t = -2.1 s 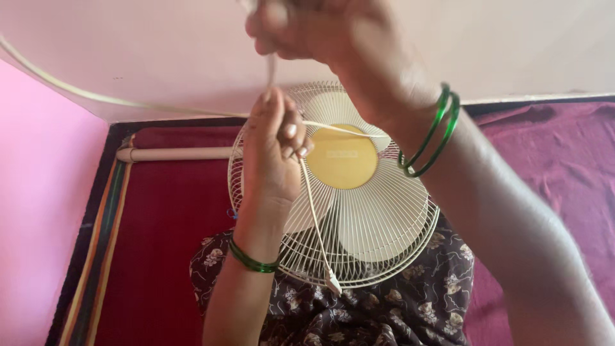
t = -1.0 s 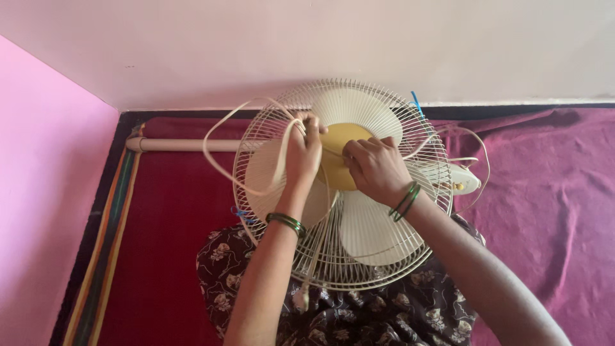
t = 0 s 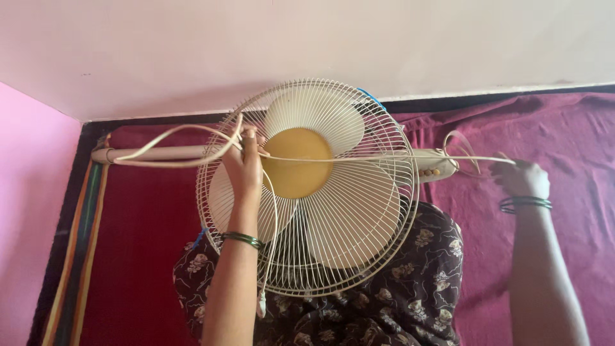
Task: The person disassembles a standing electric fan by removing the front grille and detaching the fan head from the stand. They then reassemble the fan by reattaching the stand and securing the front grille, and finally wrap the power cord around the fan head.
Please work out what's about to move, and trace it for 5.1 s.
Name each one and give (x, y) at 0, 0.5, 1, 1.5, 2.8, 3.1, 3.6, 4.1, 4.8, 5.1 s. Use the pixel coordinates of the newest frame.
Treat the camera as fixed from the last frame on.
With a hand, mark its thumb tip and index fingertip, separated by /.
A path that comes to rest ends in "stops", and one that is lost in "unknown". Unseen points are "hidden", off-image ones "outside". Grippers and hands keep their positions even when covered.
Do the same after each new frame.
white power cord with plug: (264, 154) (277, 147) (286, 165) (276, 170) (287, 193) (287, 193) (287, 193) (287, 193) (298, 186) (299, 175)
left hand: (251, 130)/(255, 129) (296, 139)/(266, 118) (304, 171)/(272, 138) (175, 228)/(178, 210) (286, 119)/(256, 111) (243, 97)/(223, 108) (247, 95)/(232, 124) (250, 96)/(230, 118) (376, 192)/(366, 185) (350, 174)/(350, 175)
right hand: (499, 156)/(498, 163) outside/(572, 108) (301, 158)/(290, 156) (281, 191)/(273, 177) (418, 188)/(422, 166) (417, 186)/(418, 167) (427, 182)/(420, 167) (423, 186)/(413, 173) (424, 184)/(429, 163) (420, 181)/(444, 155)

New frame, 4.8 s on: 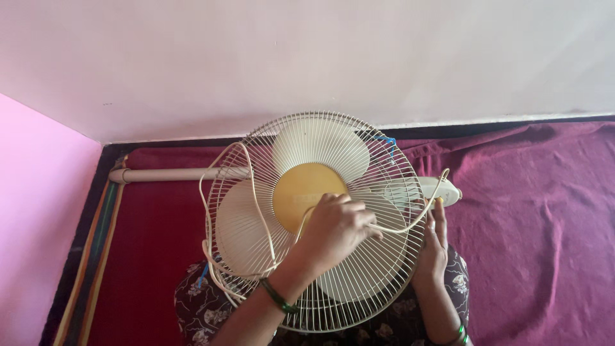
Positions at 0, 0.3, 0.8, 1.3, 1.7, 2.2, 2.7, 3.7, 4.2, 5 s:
white power cord with plug: (303, 223) (305, 212) (313, 203) (300, 206) (305, 207) (300, 205) stops
left hand: (382, 233)/(372, 224) (355, 214)/(355, 214) (347, 203)/(346, 201) (332, 208)/(336, 195) (350, 210)/(349, 201) (348, 205)/(343, 183) stops
right hand: (433, 223)/(438, 200) (427, 221)/(452, 195) (397, 201)/(394, 192) (392, 199)/(393, 192) (393, 203)/(393, 194) (445, 195)/(447, 177) (444, 196)/(442, 182) (443, 196)/(446, 175) (438, 204)/(447, 178) (436, 206)/(443, 180)

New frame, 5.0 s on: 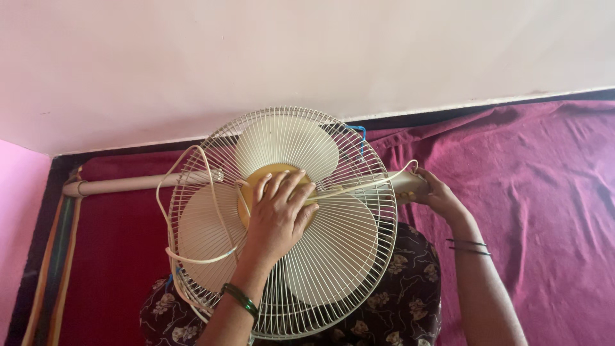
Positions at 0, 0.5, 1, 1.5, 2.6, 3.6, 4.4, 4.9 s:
white fan head with wire grille and yellow hub: (277, 202) (275, 202) (277, 203) (275, 202) (277, 203) (282, 203) (287, 211) (286, 205)
white power cord with plug: (261, 208) (256, 210) (253, 210) (250, 212) (242, 215) (190, 208) stops
left hand: (317, 206)/(311, 184) (316, 205)/(310, 184) (317, 206)/(310, 185) (315, 205)/(309, 184) (317, 207)/(310, 185) (223, 132)/(213, 149) (224, 140)/(210, 154) (321, 137)/(312, 114)
right hand: (408, 196)/(414, 170) (406, 194)/(412, 169) (420, 190)/(417, 173) (421, 189)/(419, 176) (396, 193)/(414, 161) (396, 209)/(396, 186) (383, 212)/(395, 187) (383, 211)/(394, 188)

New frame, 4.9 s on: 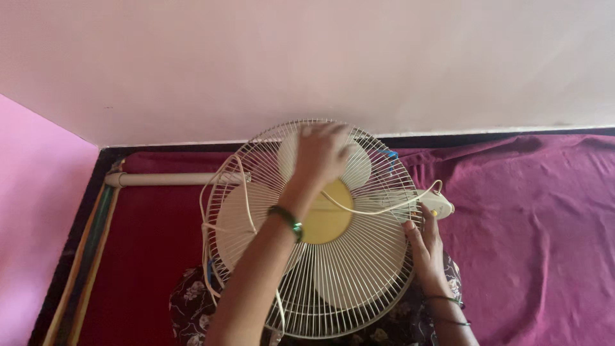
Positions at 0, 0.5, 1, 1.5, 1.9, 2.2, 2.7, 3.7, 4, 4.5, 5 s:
white fan head with wire grille and yellow hub: (316, 209) (311, 209) (315, 209) (315, 210) (314, 214) (315, 215) (312, 207) (307, 213) (303, 217) (319, 208) (306, 210)
white power cord with plug: (279, 207) (279, 207) (279, 207) (279, 207) (279, 207) (279, 207) (279, 207) (279, 207) (150, 324) outside (238, 241)
left hand: (354, 148)/(346, 126) (391, 153)/(387, 155) (390, 151)/(390, 147) (389, 153)/(390, 149) (384, 150)/(385, 144) (345, 153)/(334, 132) (221, 179)/(221, 176) (216, 194)/(199, 180) (178, 204)/(171, 189) (239, 231)/(208, 179) (227, 236)/(212, 200)
right hand: (409, 221)/(420, 201) (446, 192)/(440, 195) (399, 170)/(390, 169) (403, 165)/(399, 161) (398, 165)/(396, 160) (424, 180)/(426, 161) (409, 220)/(418, 199) (286, 306)/(280, 269) (259, 311)/(243, 291) (245, 341)/(228, 343) (380, 219)/(366, 204)

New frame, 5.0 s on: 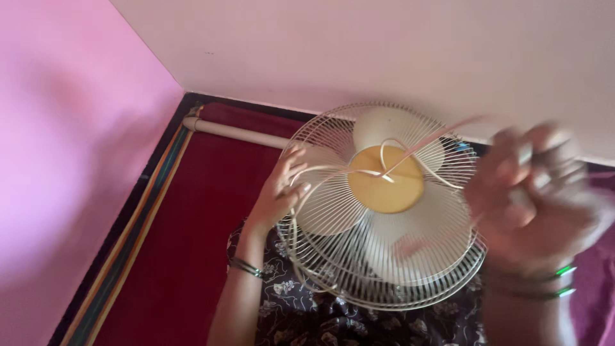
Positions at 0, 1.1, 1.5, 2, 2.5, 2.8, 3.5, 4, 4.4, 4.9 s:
white fan head with wire grille and yellow hub: (386, 181) (390, 185) (386, 188) (389, 189) (382, 190) (375, 189) (378, 192) (369, 193) stops
white power cord with plug: (370, 175) (342, 216) (332, 190) (403, 185) stops
left hand: (310, 186)/(302, 150) (292, 260)/(278, 238) (299, 188)/(306, 176) (379, 173)/(384, 139) (352, 140)/(321, 106) (333, 137)/(296, 126) (366, 166)/(334, 131) (363, 170)/(337, 137) stops
right hand: (533, 181)/(531, 160) (356, 227)/(349, 197) (351, 238)/(350, 200) (396, 259)/(387, 223) (488, 225)/(507, 203) (479, 226)/(497, 206) (479, 230)/(497, 215) (496, 236)/(513, 203) (496, 230)/(514, 206) (488, 230)/(503, 207)

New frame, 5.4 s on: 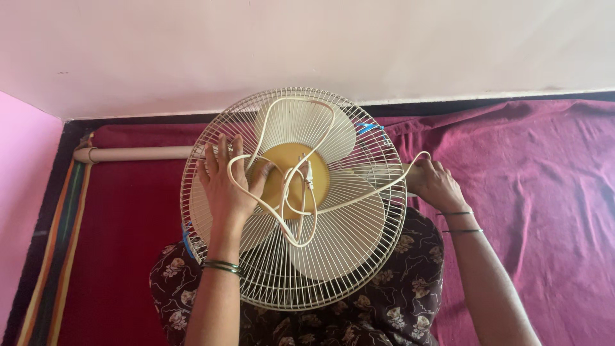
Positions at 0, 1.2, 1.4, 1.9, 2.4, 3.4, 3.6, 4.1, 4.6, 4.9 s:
right hand: (411, 183)/(420, 161) (408, 190)/(419, 162) (408, 191)/(418, 162) (406, 193)/(419, 160) (413, 195)/(419, 163) (415, 198)/(420, 165) (414, 196)/(420, 168) (413, 194)/(421, 163) (406, 194)/(417, 163) (402, 189)/(416, 164)

